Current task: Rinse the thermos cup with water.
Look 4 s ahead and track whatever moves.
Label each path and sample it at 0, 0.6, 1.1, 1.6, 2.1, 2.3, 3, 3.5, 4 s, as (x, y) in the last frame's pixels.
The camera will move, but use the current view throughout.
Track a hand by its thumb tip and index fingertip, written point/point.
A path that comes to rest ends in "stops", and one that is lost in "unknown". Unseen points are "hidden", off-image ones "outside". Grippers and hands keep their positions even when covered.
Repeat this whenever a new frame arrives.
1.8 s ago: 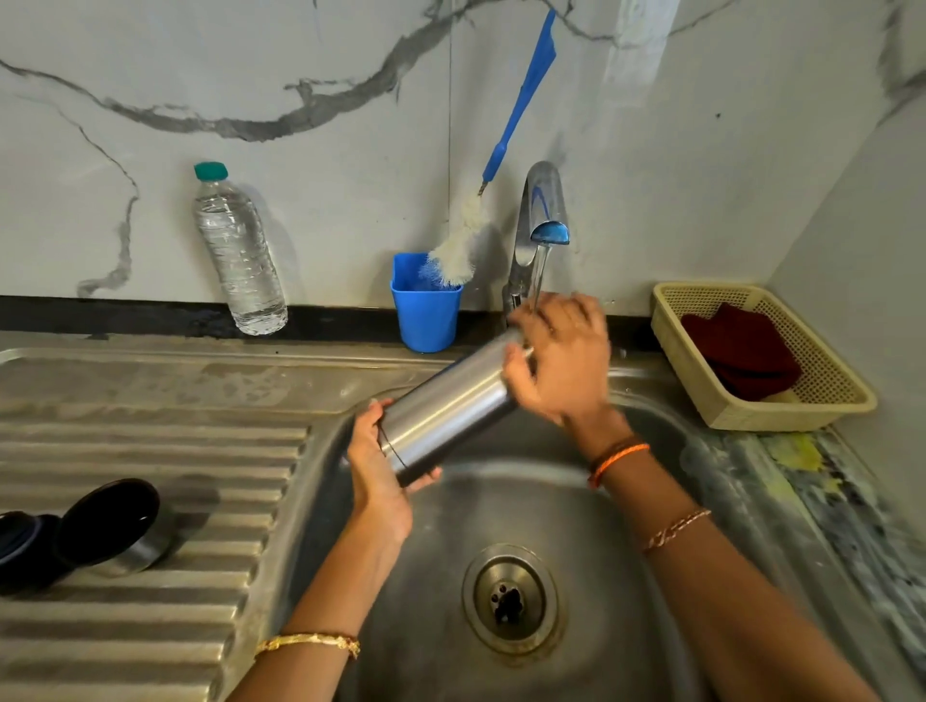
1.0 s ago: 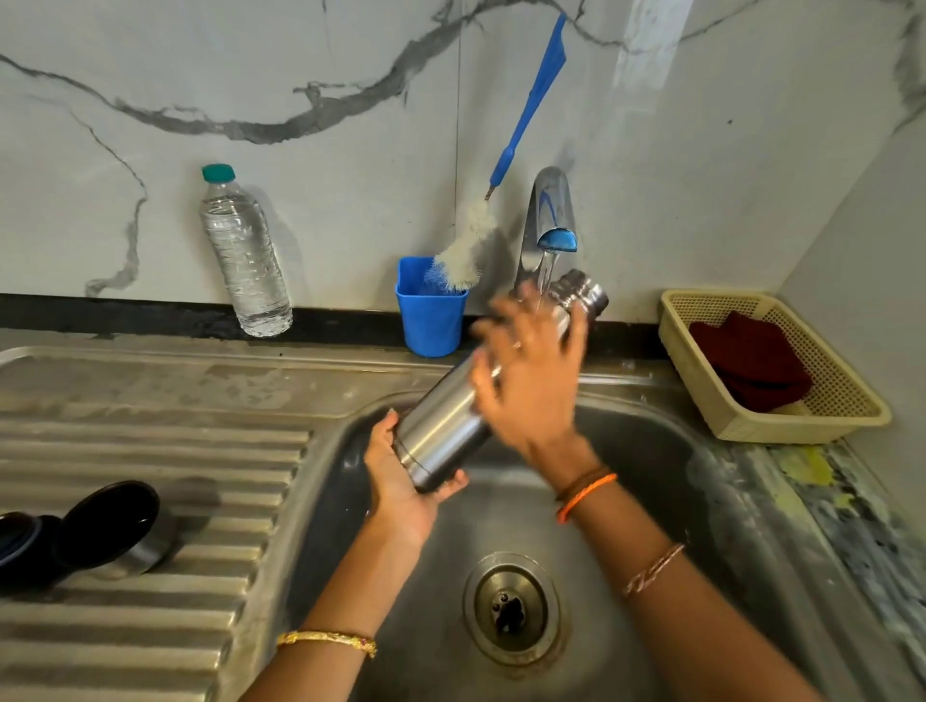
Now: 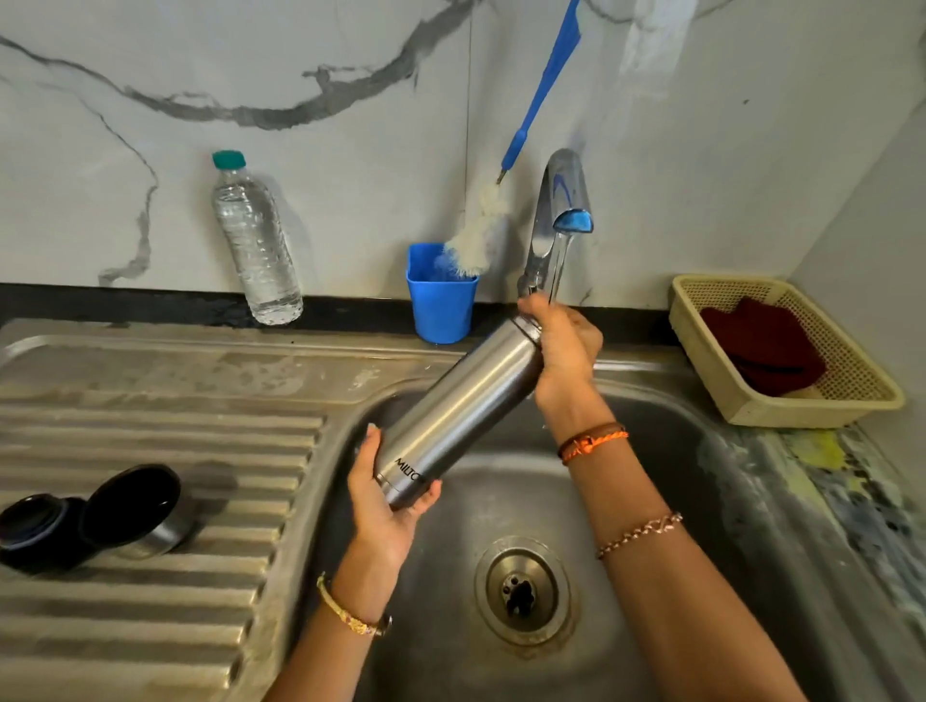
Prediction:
stainless steel thermos flask: (463, 404) (481, 412) (577, 392) (580, 400) (571, 401) (580, 422) (472, 409) (498, 417) (514, 414)
left hand: (380, 427)/(403, 434) (424, 443)/(464, 474) (540, 322)/(517, 307) (548, 283)/(543, 310) (550, 315)/(545, 281) (537, 310)/(522, 296) (431, 441)/(480, 476) (461, 459)/(484, 475) (464, 450)/(478, 470)
right hand: (508, 308)/(529, 305) (508, 319)/(512, 287) (640, 389)/(611, 387) (649, 445)/(632, 436) (626, 443)/(608, 436) (650, 452)/(633, 440) (472, 290)/(505, 289) (466, 356)/(519, 297) (481, 340)/(535, 291)

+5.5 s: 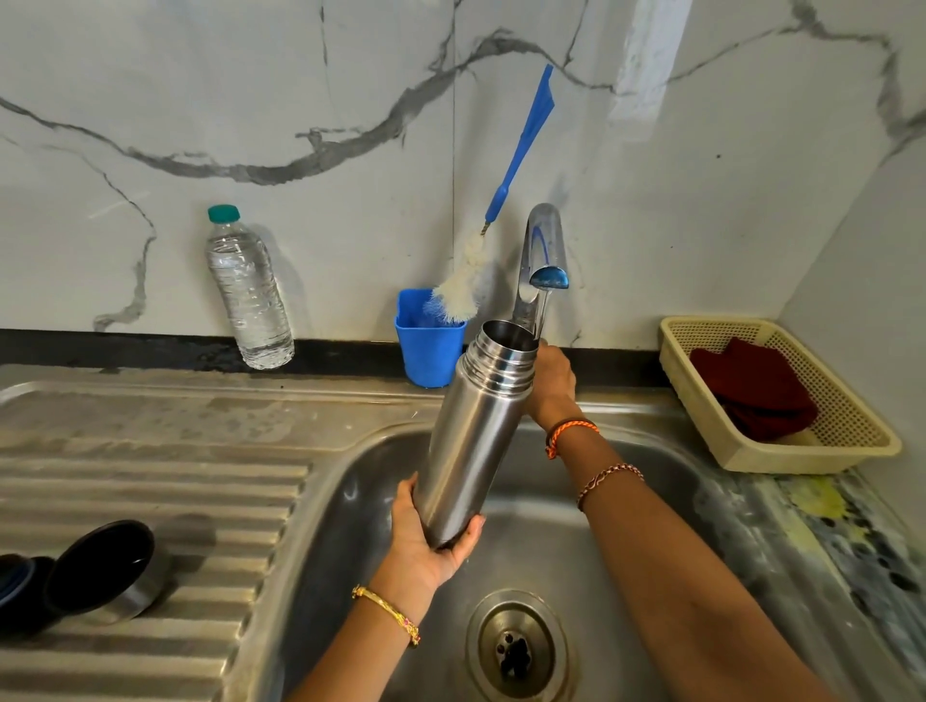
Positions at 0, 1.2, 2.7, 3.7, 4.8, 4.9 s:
stainless steel thermos flask: (472, 439) (483, 446) (590, 444) (488, 446) (463, 430) (461, 431)
left hand: (422, 467)/(459, 499) (411, 464)/(438, 483) (593, 363)/(595, 360) (399, 423)/(402, 435) (379, 453)/(411, 476) (379, 462)/(417, 480)
right hand: (522, 346)/(527, 355) (568, 341)/(540, 341) (678, 479)/(651, 461) (486, 396)/(491, 414) (506, 323)/(529, 339) (503, 315)/(523, 324)

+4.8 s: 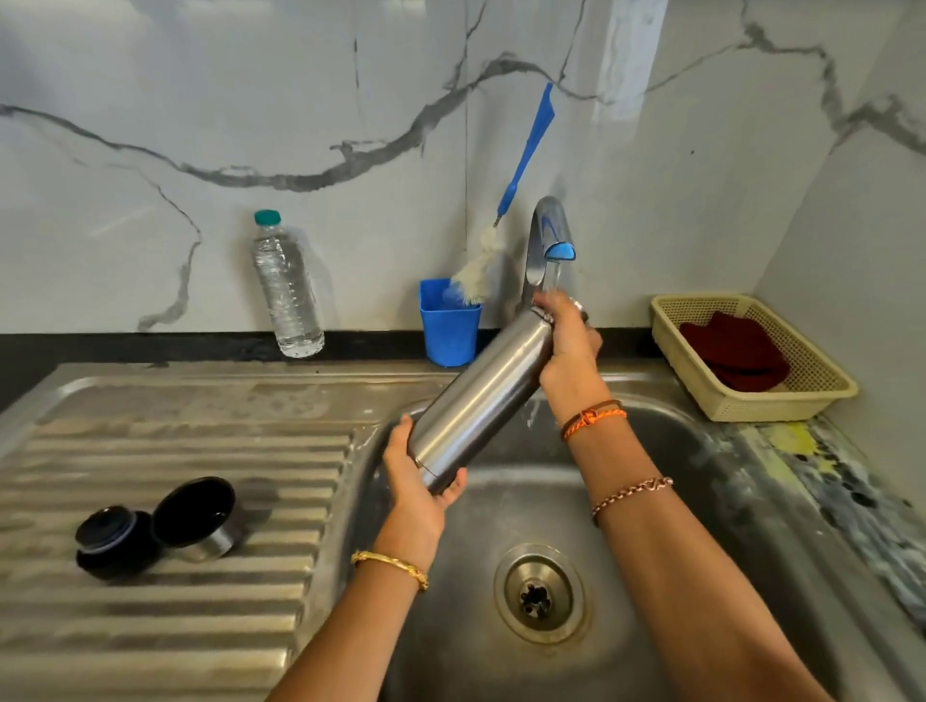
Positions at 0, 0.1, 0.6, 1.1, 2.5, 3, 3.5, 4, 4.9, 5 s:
stainless steel thermos flask: (489, 391) (487, 391) (486, 412) (505, 425) (526, 423) (542, 457) (534, 454) (528, 433) (553, 488) (557, 489)
left hand: (418, 415)/(445, 435) (418, 422)/(450, 438) (429, 443)/(464, 461) (444, 453)/(482, 487) (498, 459)/(502, 477) (486, 473)/(492, 483) (455, 481)/(486, 521) (456, 478)/(495, 514) (594, 450)/(568, 374) (596, 453)/(568, 379)
right hand: (522, 297)/(541, 311) (520, 290)/(536, 298) (496, 316)/(509, 292) (492, 367)/(532, 324) (501, 385)/(541, 335) (516, 423)/(566, 357) (488, 441)/(539, 355) (459, 428)/(527, 345) (591, 495)/(560, 489) (596, 496)/(563, 497)

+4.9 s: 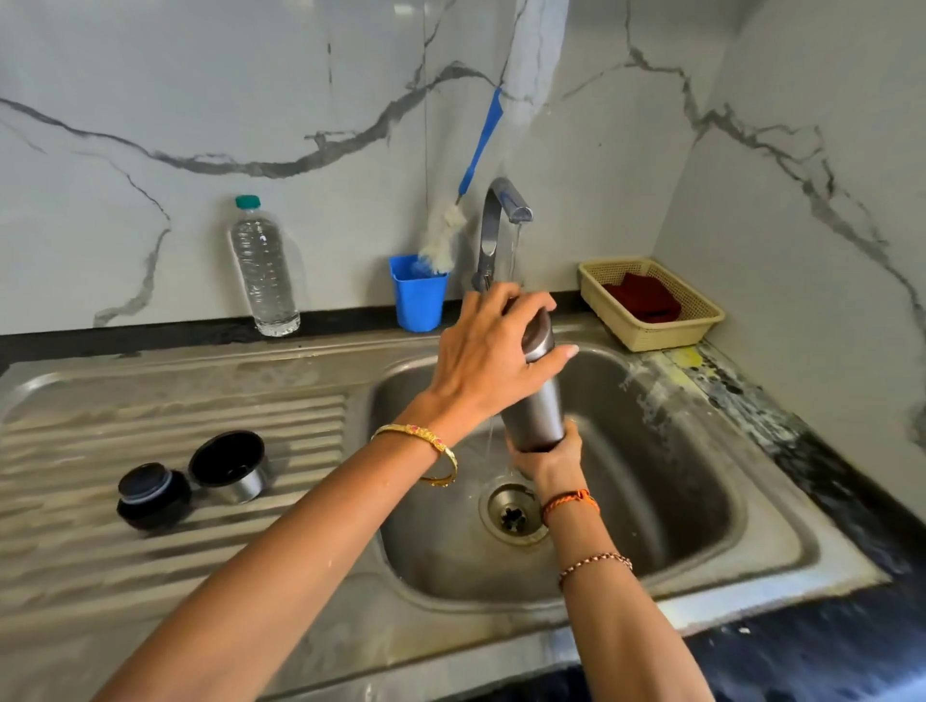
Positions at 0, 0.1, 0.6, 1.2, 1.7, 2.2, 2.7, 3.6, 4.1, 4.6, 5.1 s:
stainless steel thermos flask: (532, 395) (536, 395) (485, 360) (483, 362) (486, 374) (488, 375) (491, 377) (510, 375) (527, 366) (529, 389) (527, 408)
left hand: (567, 343)/(543, 296) (570, 343)/(543, 299) (417, 358)/(412, 378) (454, 392)/(467, 405) (458, 402)/(473, 419) (462, 405)/(478, 421) (465, 405)/(478, 424) (419, 389)/(426, 407) (419, 346)/(418, 359) (580, 336)/(557, 286) (579, 361)/(553, 304)
right hand: (556, 407)/(531, 410) (560, 406)/(534, 415) (506, 319)/(533, 324) (466, 329)/(492, 300) (464, 343)/(497, 306) (466, 343)/(501, 310) (469, 341)/(505, 309) (511, 347)/(568, 301) (588, 334)/(617, 319) (548, 414)/(525, 424) (535, 439)/(513, 443)

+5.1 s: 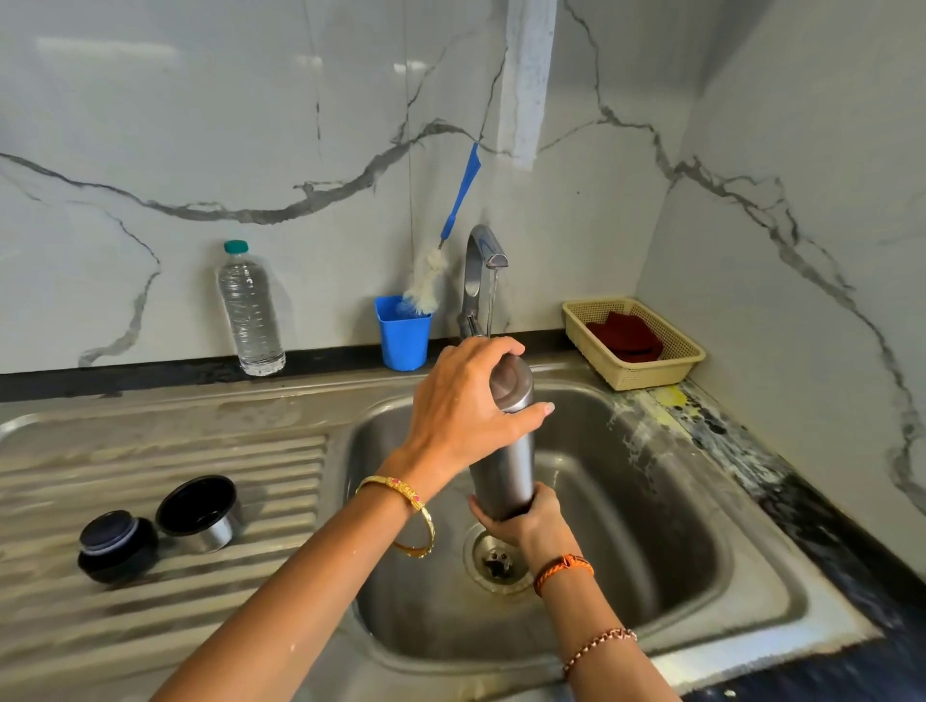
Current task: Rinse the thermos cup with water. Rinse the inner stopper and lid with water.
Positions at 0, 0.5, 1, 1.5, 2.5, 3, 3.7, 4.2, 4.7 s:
stainless steel thermos flask: (503, 452) (494, 461) (505, 443) (505, 442) outside outside outside outside outside
black inner stopper: (117, 547) (117, 547) (117, 547) (117, 547) (117, 547) (117, 547) (116, 543) (59, 498) outside
left hand: (550, 407)/(524, 349) (551, 414)/(520, 356) (566, 399)/(529, 336) (521, 446)/(486, 394) outside outside outside outside outside
right hand: (516, 482)/(494, 486) (503, 476)/(481, 488) (462, 495)/(500, 408) (465, 501)/(509, 430) outside outside (81, 579)/(108, 500) (20, 520)/(60, 463) outside

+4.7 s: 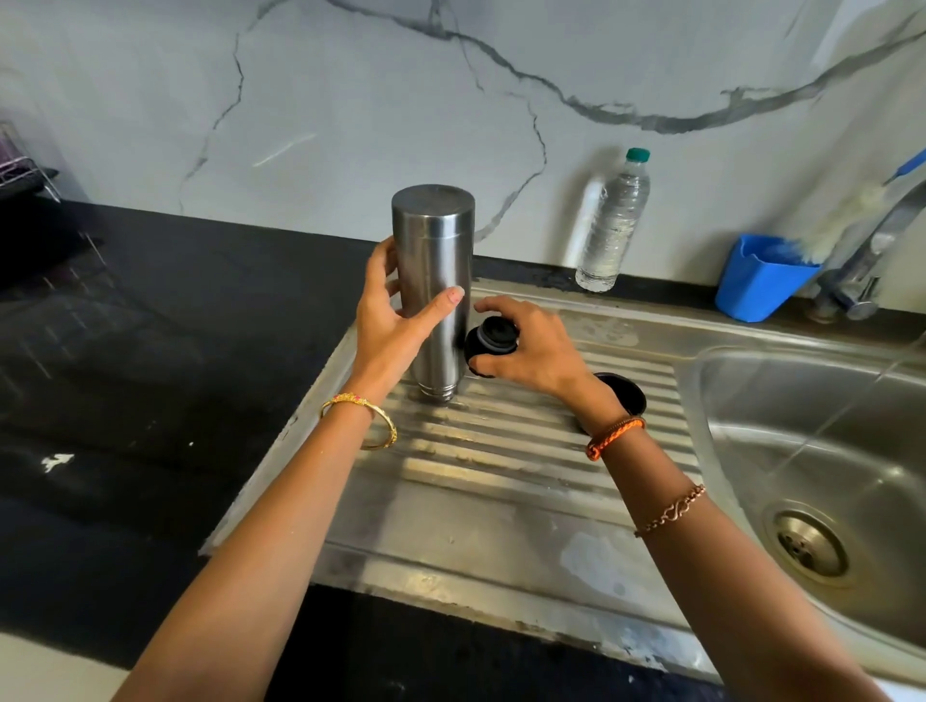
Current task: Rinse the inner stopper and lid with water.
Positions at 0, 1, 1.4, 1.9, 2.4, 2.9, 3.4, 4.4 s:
black inner stopper: (492, 344) (516, 342) (711, 323) (891, 380) (877, 337) (870, 360) (863, 350) (891, 365)
left hand: (462, 293)/(407, 239) (442, 283)/(364, 247) (694, 314)/(690, 294) (869, 350)/(909, 360) (893, 305)/(881, 327) (843, 331)/(874, 359) (859, 315)/(874, 349) (879, 344)/(919, 363)
right hand: (473, 361)/(474, 306) (494, 355)/(512, 309) (718, 314)/(710, 293) (925, 354)/(918, 333) (894, 312)/(862, 303) (905, 335)/(871, 331) (880, 324)/(853, 348) (924, 371)/(923, 346)

